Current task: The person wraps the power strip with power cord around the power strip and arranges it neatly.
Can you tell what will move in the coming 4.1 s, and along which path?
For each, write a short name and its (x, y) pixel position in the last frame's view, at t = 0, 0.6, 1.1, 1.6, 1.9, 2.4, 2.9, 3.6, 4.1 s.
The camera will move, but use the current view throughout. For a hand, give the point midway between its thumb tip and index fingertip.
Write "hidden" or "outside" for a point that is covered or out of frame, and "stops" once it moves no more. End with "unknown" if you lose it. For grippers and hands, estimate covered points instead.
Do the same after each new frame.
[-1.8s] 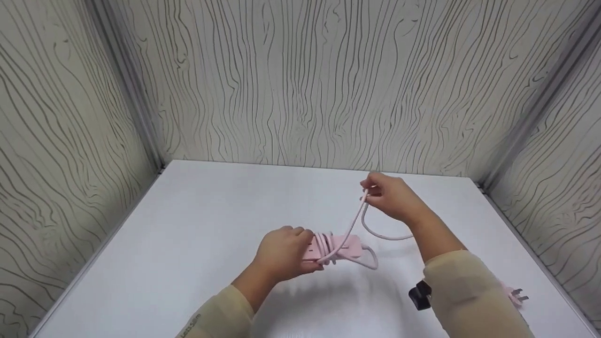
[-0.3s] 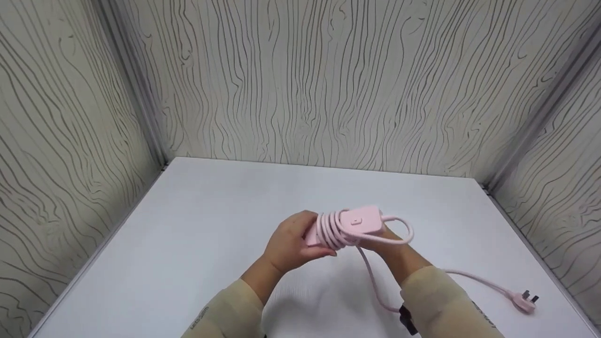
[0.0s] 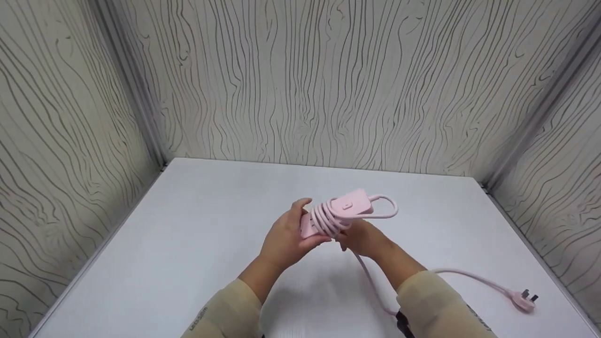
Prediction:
pink power strip with cord: (332, 216) (314, 202) (304, 200) (295, 204) (299, 208) (307, 214) (325, 242) (334, 263) (340, 268)
left hand: (328, 228) (313, 216) (300, 216) (291, 218) (295, 224) (302, 235) (316, 256) (320, 269) (327, 272)

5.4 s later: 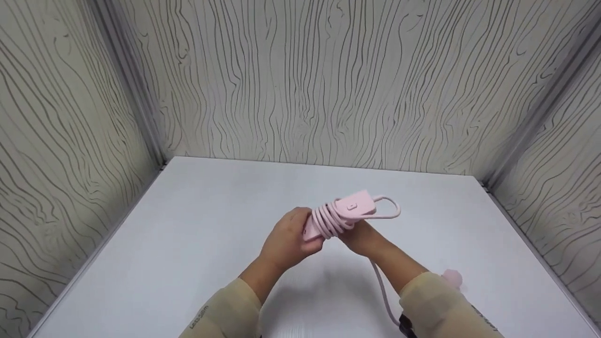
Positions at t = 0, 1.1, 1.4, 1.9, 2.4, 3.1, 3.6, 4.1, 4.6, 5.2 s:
pink power strip with cord: (334, 216) (308, 204) (306, 203) (302, 196) (308, 207) (322, 230) (336, 248) (339, 267) (345, 271) (348, 240)
left hand: (327, 234) (302, 223) (301, 222) (298, 218) (303, 227) (317, 244) (327, 258) (327, 268) (332, 273) (337, 250)

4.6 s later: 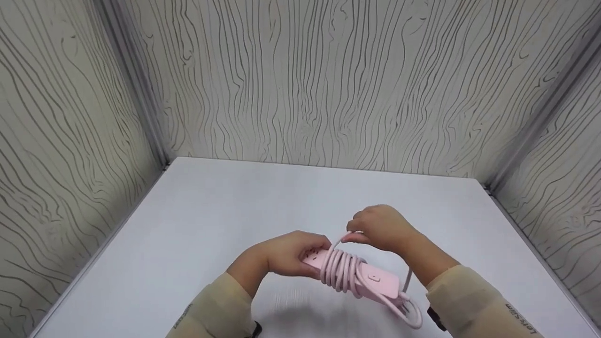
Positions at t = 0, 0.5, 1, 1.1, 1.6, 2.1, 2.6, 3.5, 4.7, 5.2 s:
pink power strip with cord: (347, 272) (351, 242) (351, 211) (349, 206) (343, 206) (338, 204) (334, 211) (332, 236) (358, 272) (358, 262)
left hand: (335, 274) (340, 251) (341, 226) (339, 223) (333, 222) (328, 217) (324, 221) (327, 243) (343, 267) (340, 259)
right hand: (355, 246) (348, 240) (339, 233) (339, 234) (340, 243) (337, 245) (339, 248) (352, 242) (369, 233) (366, 240)

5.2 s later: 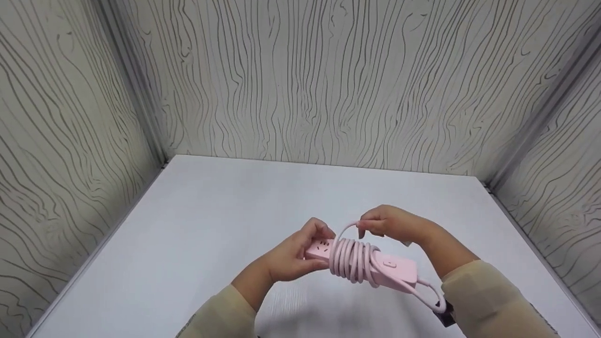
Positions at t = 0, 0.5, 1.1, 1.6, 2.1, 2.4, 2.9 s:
pink power strip with cord: (358, 261) (355, 231) (345, 210) (334, 218) (328, 238) stops
left hand: (339, 258) (337, 238) (331, 225) (323, 228) (319, 245) stops

